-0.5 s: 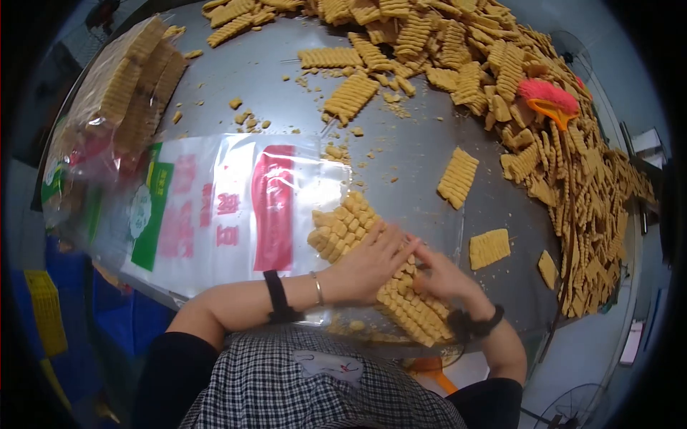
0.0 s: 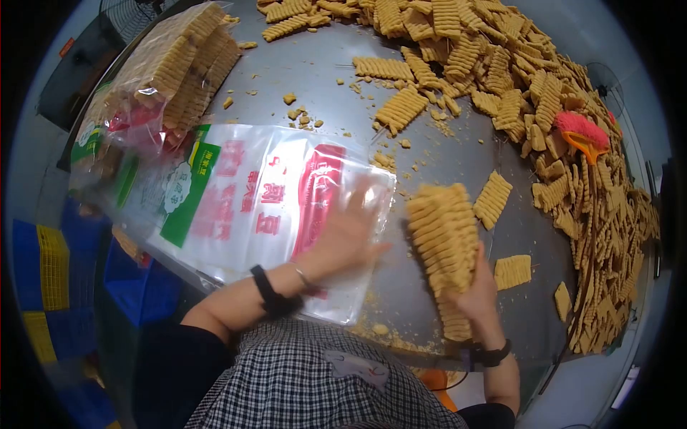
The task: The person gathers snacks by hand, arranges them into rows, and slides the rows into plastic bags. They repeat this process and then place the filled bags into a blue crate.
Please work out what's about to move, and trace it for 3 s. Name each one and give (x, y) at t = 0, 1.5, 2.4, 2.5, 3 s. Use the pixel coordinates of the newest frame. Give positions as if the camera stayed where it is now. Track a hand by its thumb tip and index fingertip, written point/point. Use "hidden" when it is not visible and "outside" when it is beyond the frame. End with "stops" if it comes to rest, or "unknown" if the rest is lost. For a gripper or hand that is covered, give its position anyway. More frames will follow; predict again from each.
row of stacked ridged yellow snacks: (448, 255) (475, 296) (405, 179) (414, 185) (326, 115)
clear plastic bag with red print: (292, 209) (346, 211) (379, 120) (384, 119) (321, 167)
left hand: (383, 244)/(382, 194) (426, 242)/(429, 216) (395, 213)/(396, 206) (359, 190)/(366, 174) (337, 299)/(350, 295)
right hand: (446, 290)/(478, 241) (478, 335)/(478, 293) (409, 200)/(416, 174) (416, 184)/(413, 170) (300, 132)/(321, 93)

